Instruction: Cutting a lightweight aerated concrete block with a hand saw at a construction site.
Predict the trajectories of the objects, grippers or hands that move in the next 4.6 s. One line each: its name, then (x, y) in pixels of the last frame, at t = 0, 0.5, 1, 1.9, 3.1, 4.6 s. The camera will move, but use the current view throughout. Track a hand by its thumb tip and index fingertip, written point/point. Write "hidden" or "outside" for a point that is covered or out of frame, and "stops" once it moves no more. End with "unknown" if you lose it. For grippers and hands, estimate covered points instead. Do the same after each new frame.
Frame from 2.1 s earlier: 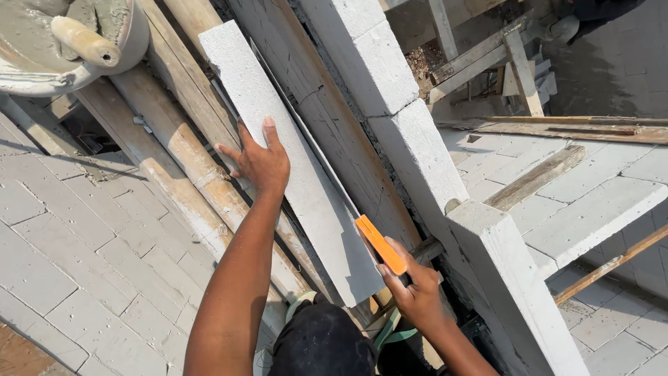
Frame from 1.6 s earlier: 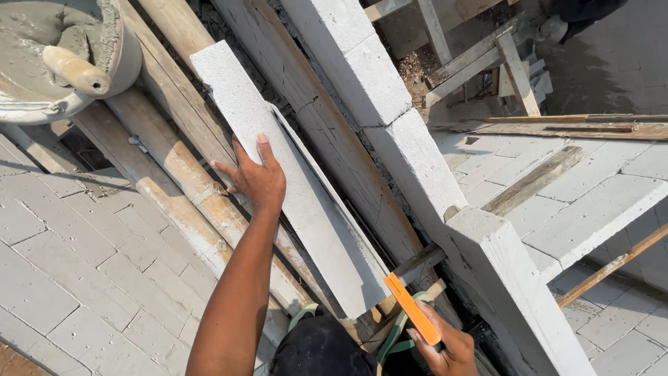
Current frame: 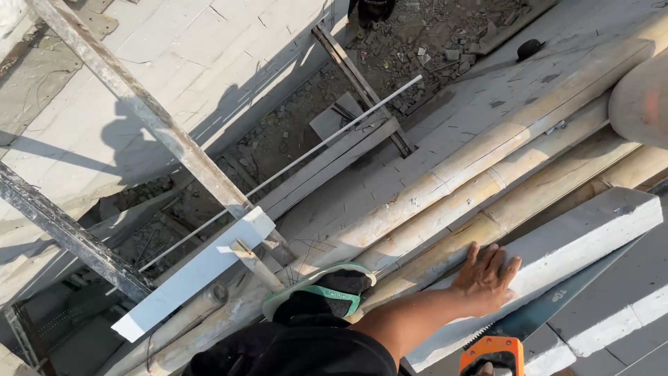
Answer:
hand saw with orange handle: hidden (540, 337) (536, 344) (529, 359) (571, 349) (558, 326)
long white aerated concrete block: (543, 266) (542, 289) (543, 280) (507, 294) (504, 292) (550, 264)
left hand: (514, 293)/(515, 255) (525, 308)/(522, 268) (519, 304)/(517, 264) (559, 284)/(533, 248) (546, 276)/(522, 242) (564, 268)/(536, 232)

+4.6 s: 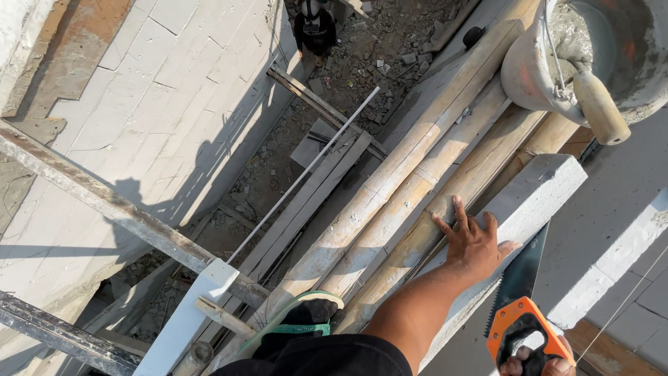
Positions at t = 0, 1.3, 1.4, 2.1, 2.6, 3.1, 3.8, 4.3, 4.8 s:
hand saw with orange handle: (519, 298) (451, 358) (469, 333) (535, 300) (502, 366) outside (475, 321) outside outside
long white aerated concrete block: (503, 240) (445, 253) (448, 245) (457, 242) (448, 243) (445, 244) (458, 238) (447, 249) (439, 252)
left hand: (516, 243)/(486, 209) (488, 234)/(463, 200) (484, 233)/(458, 198) (492, 233)/(466, 196) (495, 230)/(468, 190) (495, 228)/(468, 190) (491, 230)/(465, 193) (493, 228)/(467, 193) (488, 220)/(469, 190)
right hand: (573, 362)/(558, 336) outside/(459, 369) (456, 374)/(465, 355) (523, 343)/(527, 322) outside outside outside/(458, 361) outside outside

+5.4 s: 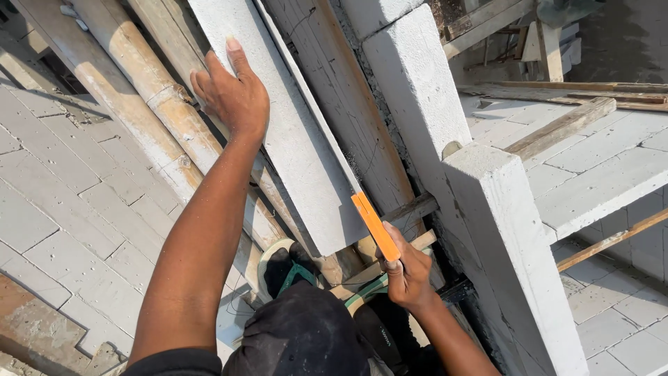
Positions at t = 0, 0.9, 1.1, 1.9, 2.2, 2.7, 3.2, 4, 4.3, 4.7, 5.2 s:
hand saw with orange handle: (356, 194) (382, 237) (377, 240) (363, 223) (339, 173) (303, 69) (295, 28) outside (300, 46) outside (295, 74)
long white aerated concrete block: (282, 110) (280, 95) (270, 86) (266, 81) (239, 17) outside outside (229, 3) outside outside outside
left hand: (233, 48)/(212, 49) (231, 39)/(209, 47) (261, 83)/(224, 86) (257, 73)/(224, 76) (229, 14)/(197, 21) (232, 6)/outside (233, 14)/(183, 4) (242, 19)/(195, 9) (235, 14)/(188, 5) (244, 21)/(198, 7) (237, 15)/(189, 3)
right hand: (398, 259)/(395, 231) (414, 302)/(410, 274) (411, 301)/(407, 275) (397, 275)/(396, 254) (365, 237)/(367, 208) (336, 127)/(342, 101) (321, 78)/(325, 40) outside (346, 80)/(342, 50) (306, 42)/(309, 14) (323, 130)/(326, 99)

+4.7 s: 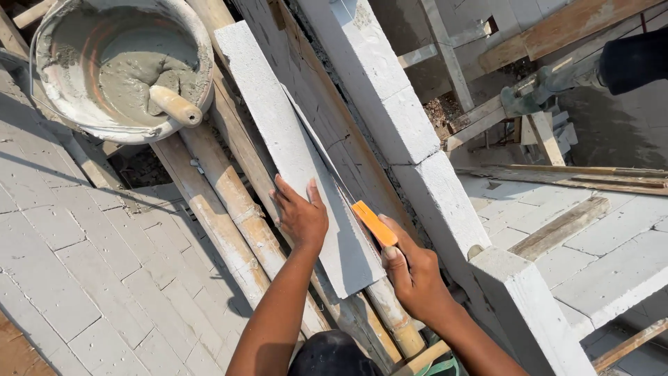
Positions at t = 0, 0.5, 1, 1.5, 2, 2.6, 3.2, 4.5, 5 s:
hand saw with orange handle: (356, 205) (370, 248) (400, 307) (417, 337) (431, 357) (400, 299) (421, 359) (355, 206) (345, 185)
long white aerated concrete block: (300, 165) (296, 170) (308, 184) (311, 189) (318, 194) (315, 191) (314, 186) (293, 172) (290, 167)
right hand: (388, 244)/(384, 216) (398, 296)/(394, 265) (433, 358)/(425, 326) outside/(446, 362) outside/(452, 368) (420, 349)/(422, 310) outside/(433, 350) (369, 252)/(373, 220) (368, 234)/(372, 202)

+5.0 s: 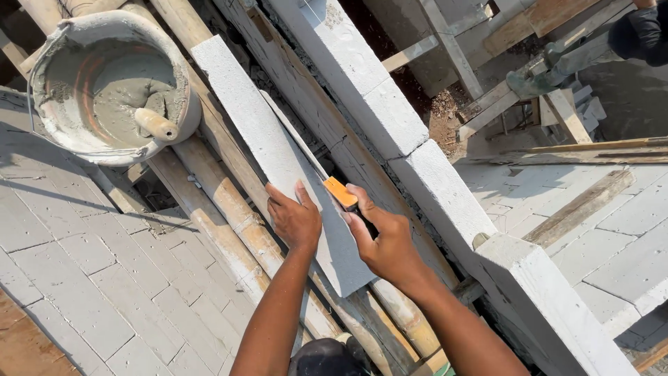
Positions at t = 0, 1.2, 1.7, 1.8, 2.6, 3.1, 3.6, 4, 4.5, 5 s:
hand saw with orange handle: (328, 181) (365, 205) (340, 183) (366, 214) (310, 142) (309, 146) (306, 145) (349, 204) (350, 218) (382, 247)
long white aerated concrete block: (284, 169) (277, 169) (277, 172) (278, 168) (286, 174) (287, 179) (290, 179) (286, 170) (282, 174) (298, 172)
right hand: (355, 226)/(357, 194) (384, 248)/(383, 210) (353, 212)/(352, 180) (381, 255)/(377, 221) (325, 168)/(325, 147) (324, 171)/(323, 145) (323, 166)/(323, 140) (379, 246)/(377, 216) (387, 258)/(383, 229) (408, 266)/(404, 239)

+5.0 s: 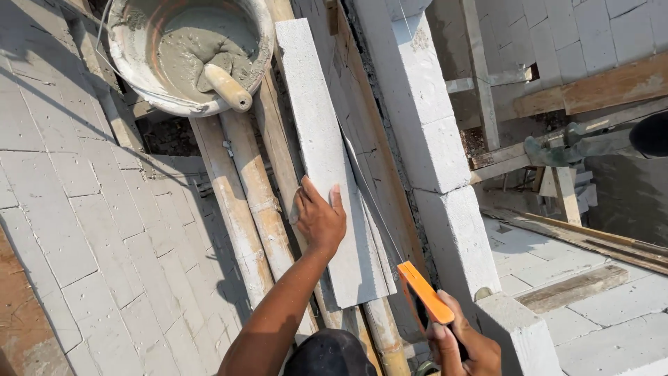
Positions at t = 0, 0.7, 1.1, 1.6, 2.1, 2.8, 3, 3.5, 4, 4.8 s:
hand saw with orange handle: (403, 264) (361, 176) (373, 205) (369, 192) (371, 183) (387, 221) (404, 263) (396, 261) (399, 269) (413, 305)
long white aerated concrete block: (332, 167) (329, 178) (329, 166) (331, 168) (335, 170) (335, 173) (337, 173) (337, 180) (341, 189) (341, 191)
left hand: (334, 188)/(301, 177) (334, 192)/(303, 184) (333, 188)/(302, 178) (335, 185)/(303, 177) (340, 185)/(307, 176) (343, 186)/(312, 177) (342, 186)/(310, 176) (340, 186)/(310, 176) (340, 190)/(310, 180) (344, 192)/(315, 183)
right hand: (425, 291)/(426, 263) (371, 205)/(377, 180) (392, 261)/(393, 243) (389, 247)/(395, 222) (388, 230)/(395, 205) (403, 250)/(408, 228) (408, 264)/(414, 239) (404, 267)/(411, 244) (399, 263)/(406, 241) (407, 265)/(417, 245)

